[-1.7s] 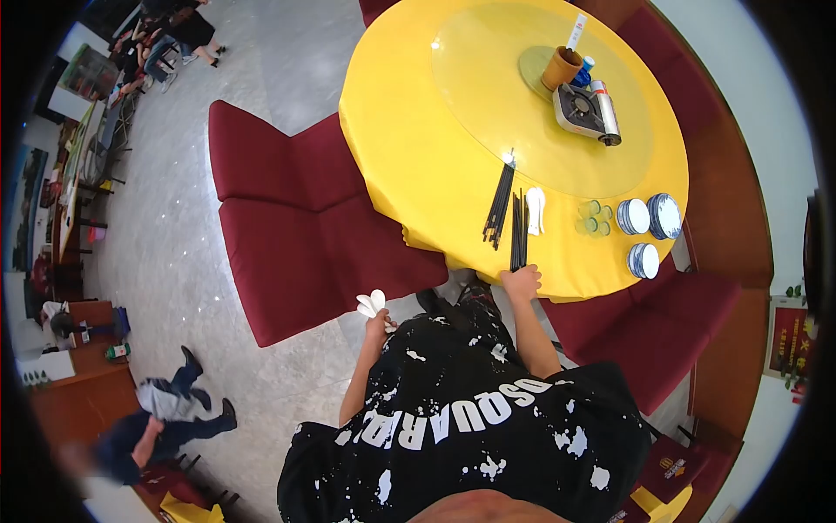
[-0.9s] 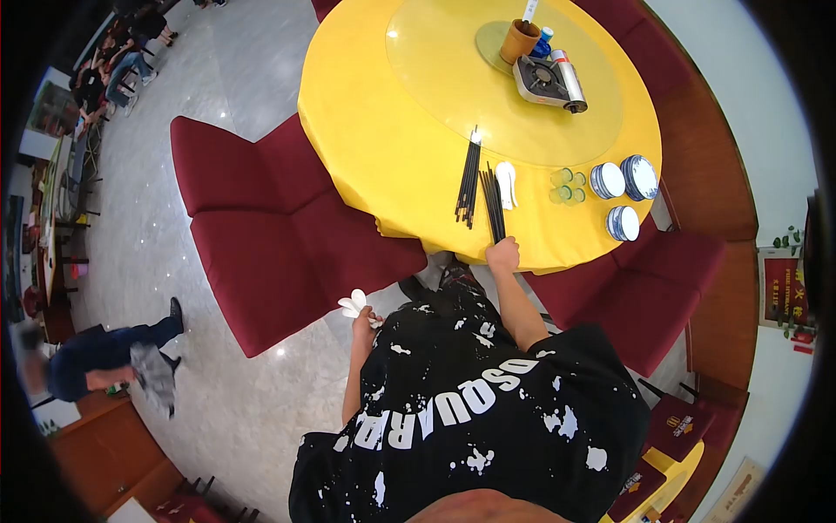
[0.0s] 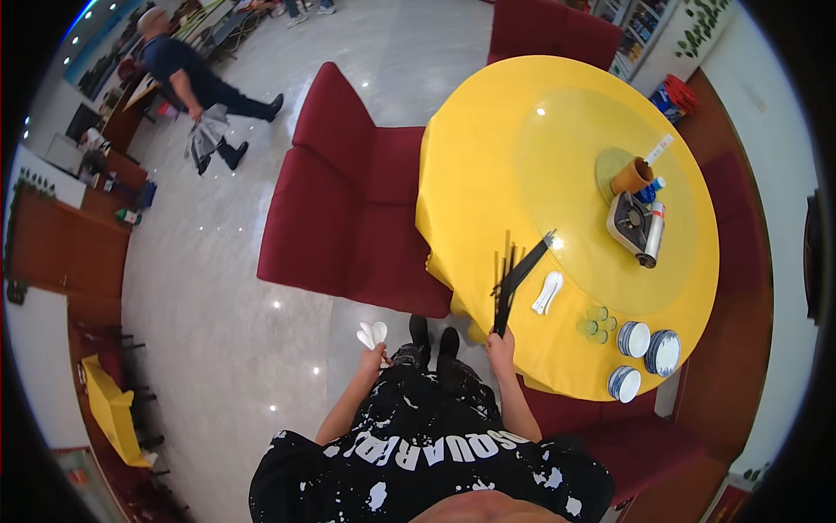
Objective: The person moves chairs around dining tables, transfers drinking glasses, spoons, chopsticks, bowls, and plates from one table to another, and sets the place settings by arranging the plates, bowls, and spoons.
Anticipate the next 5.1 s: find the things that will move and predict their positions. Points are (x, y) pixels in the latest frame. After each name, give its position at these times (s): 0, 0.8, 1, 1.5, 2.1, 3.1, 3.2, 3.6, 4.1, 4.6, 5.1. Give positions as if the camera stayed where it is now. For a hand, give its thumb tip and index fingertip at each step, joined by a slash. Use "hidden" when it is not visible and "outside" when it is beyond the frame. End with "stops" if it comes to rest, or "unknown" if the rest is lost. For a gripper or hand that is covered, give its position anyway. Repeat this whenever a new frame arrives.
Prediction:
bunch of white ceramic spoons: (372, 336) (249, 413) (240, 440) (196, 457) (157, 442) (136, 453) (137, 453) (118, 430) (112, 425) stops
bunch of black chopsticks: (506, 293) (281, 392) (259, 418) (201, 436) (152, 431) (113, 420) (111, 420) (102, 417) (107, 414) (107, 419) (108, 421)
left hand: (384, 344)/(384, 347) (245, 427)/(249, 425) (232, 450)/(232, 448) (182, 458)/(182, 458) (145, 446)/(146, 447) (127, 448)/(128, 447) (128, 448)/(130, 447) (112, 432)/(114, 433) (106, 425)/(107, 427) (105, 424)/(106, 428) (106, 434)/(105, 432)
right hand: (491, 336)/(491, 332) (297, 405)/(297, 397) (263, 423)/(262, 416) (192, 430)/(192, 426) (144, 430)/(145, 429) (109, 422)/(110, 422) (107, 423)/(108, 422) (99, 422)/(100, 421) (104, 418)/(105, 416) (105, 424)/(104, 420) (106, 428)/(104, 423)

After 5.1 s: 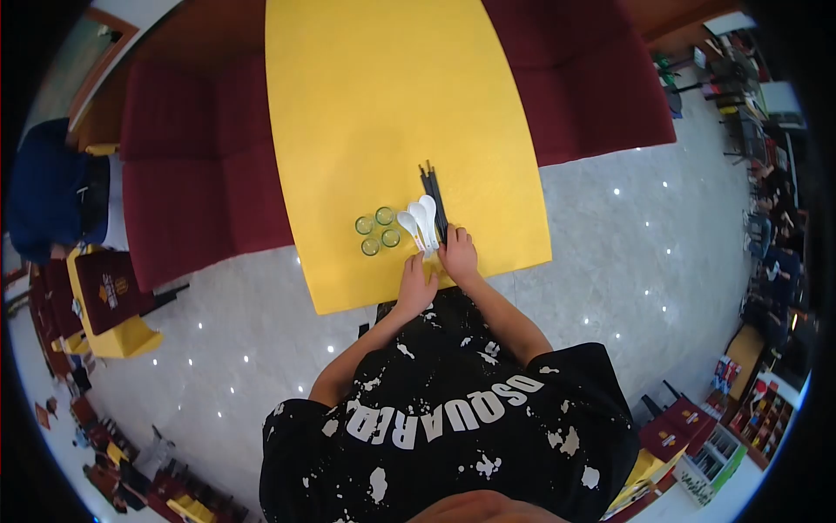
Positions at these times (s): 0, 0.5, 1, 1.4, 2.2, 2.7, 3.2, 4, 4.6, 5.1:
bunch of black chopsticks: (436, 205) (443, 221) stops
left hand: (434, 273)/(420, 251) (440, 288)/(435, 289) (460, 308)/(451, 305) (533, 371)/(527, 368) (607, 443)/(605, 439) (609, 456)/(607, 454) (620, 487)/(619, 485) (620, 492)/(620, 490) (615, 512)/(611, 511) (619, 509)/(615, 509)
right hand: (442, 246)/(453, 226) (501, 299)/(509, 290) (496, 417)/(488, 419) (513, 430)/(508, 427) (540, 462)/(536, 462) (577, 488)/(575, 486) (573, 496)/(572, 494) (598, 512)/(597, 511) (608, 517)/(608, 513) (614, 512)/(614, 509)

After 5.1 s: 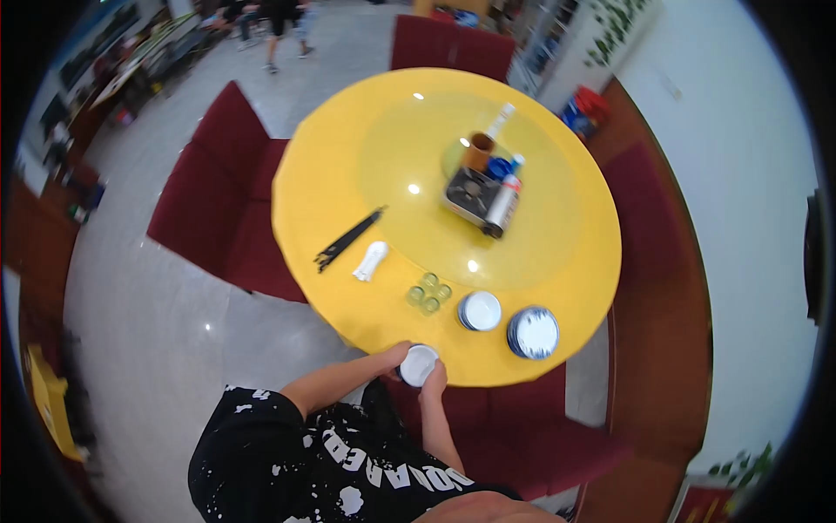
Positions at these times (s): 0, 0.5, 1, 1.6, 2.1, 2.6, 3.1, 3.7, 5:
stack of blue and white bowls: (418, 365) (268, 399) (189, 450) (115, 444) (76, 425) (55, 411) hidden hidden hidden
left hand: (413, 342)/(422, 355) (248, 394)/(264, 391) (180, 458)/(184, 448) (114, 452)/(113, 445) (77, 430)/(78, 426) (56, 417)/(56, 413) unknown
right hand: (440, 359)/(430, 356) (269, 383)/(272, 384) (179, 433)/(188, 435) (110, 434)/(116, 434) (71, 416)/(76, 418) (53, 406)/(57, 407) unknown

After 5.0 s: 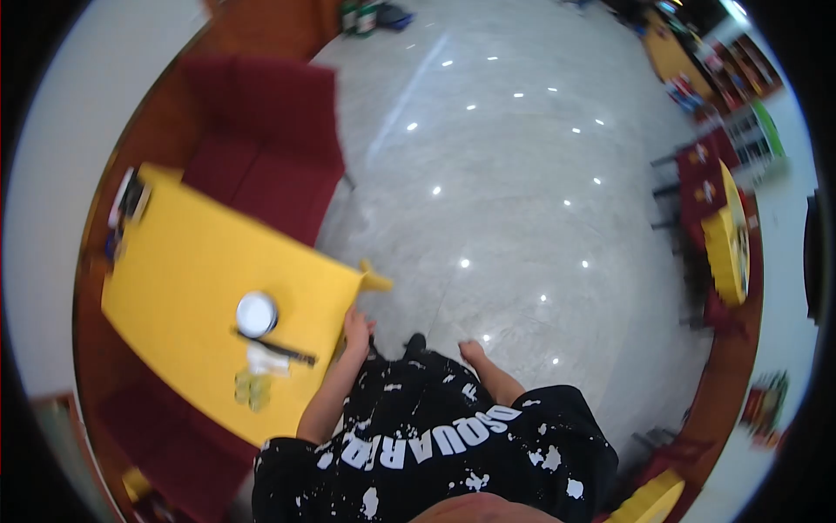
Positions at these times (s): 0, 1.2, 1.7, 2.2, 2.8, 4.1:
left hand: (362, 312)/(357, 306) (626, 210)/(621, 209) (654, 232)/(648, 234) (689, 224)/(687, 224) (709, 255)/(705, 255) (742, 286)/(740, 286)
right hand: (458, 339)/(460, 347) (583, 320)/(575, 325) (663, 296)/(659, 297) (692, 285)/(688, 286) (708, 300)/(705, 300) (746, 295)/(745, 296)

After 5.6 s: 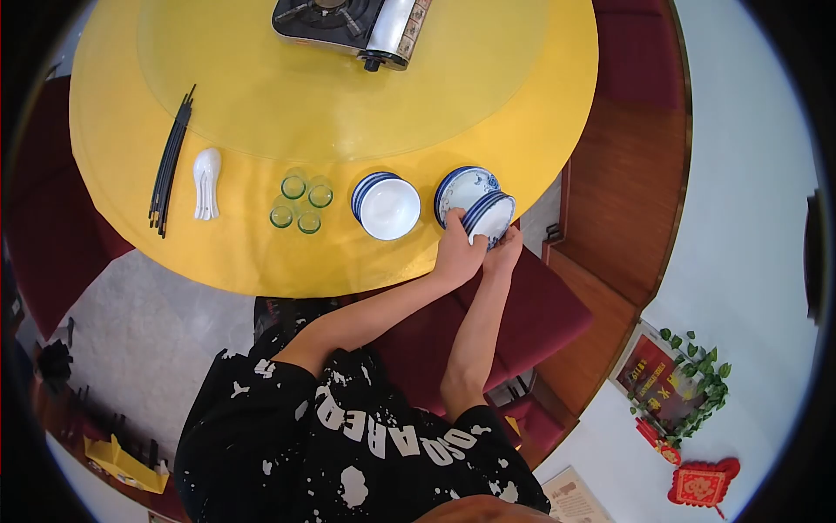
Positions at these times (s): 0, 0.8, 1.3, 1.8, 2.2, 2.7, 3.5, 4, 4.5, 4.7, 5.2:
stack of blue and white plates: (489, 220) (375, 306) (244, 377) (176, 430) (160, 441) (146, 458) (126, 474) (128, 479) (117, 479) stops
left hand: (478, 233)/(460, 210) (344, 334)/(338, 305) (224, 414)/(212, 393) (181, 457)/(168, 444) (170, 459)/(165, 450) (154, 472)/(154, 467) (133, 483)/(132, 478) (134, 487)/(131, 483) (121, 484)/(119, 480) (120, 480)/(119, 477) (119, 477)/(123, 475)
right hand: (513, 225)/(499, 212) (418, 305)/(406, 292) (263, 364)/(248, 355) (162, 417)/(163, 416) (142, 433)/(147, 436) (134, 451)/(138, 453) (118, 470)/(121, 471) (121, 475)/(124, 476) (111, 475)/(114, 475) (111, 471)/(114, 472) (113, 471)/(112, 467)

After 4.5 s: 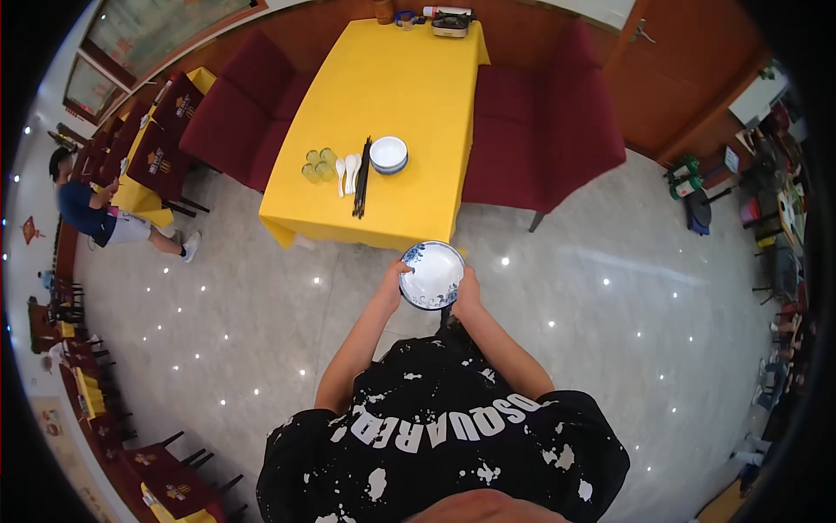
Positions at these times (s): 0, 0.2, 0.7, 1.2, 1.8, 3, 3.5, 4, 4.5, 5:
stack of blue and white plates: (431, 275) (425, 232) (414, 192) (414, 189) (420, 182) (417, 180) (417, 191) (405, 196) (405, 196) hidden
blue and white floral plate: hidden hidden hidden hidden (456, 160) (441, 113) stops
blue and white floral plate: hidden hidden hidden hidden hidden (416, 180) (417, 184) (434, 169) (455, 68) (451, 58)
left hand: (408, 267)/(417, 259) (404, 227)/(411, 223) (402, 190)/(388, 197) (404, 190)/(393, 194) (436, 164)/(428, 169) (442, 170)/(437, 174) (413, 198)/(411, 206) (430, 192)/(433, 193) (431, 96)/(435, 99) (436, 63)/(436, 69)
right hand: (463, 264)/(446, 260) (451, 223)/(436, 221) (432, 180)/(436, 183) (431, 182)/(440, 180) (473, 140)/(473, 141) (459, 124)/(456, 127) (425, 173)/(416, 178) (436, 157)/(426, 162) (467, 66)/(458, 67) (463, 54)/(459, 58)

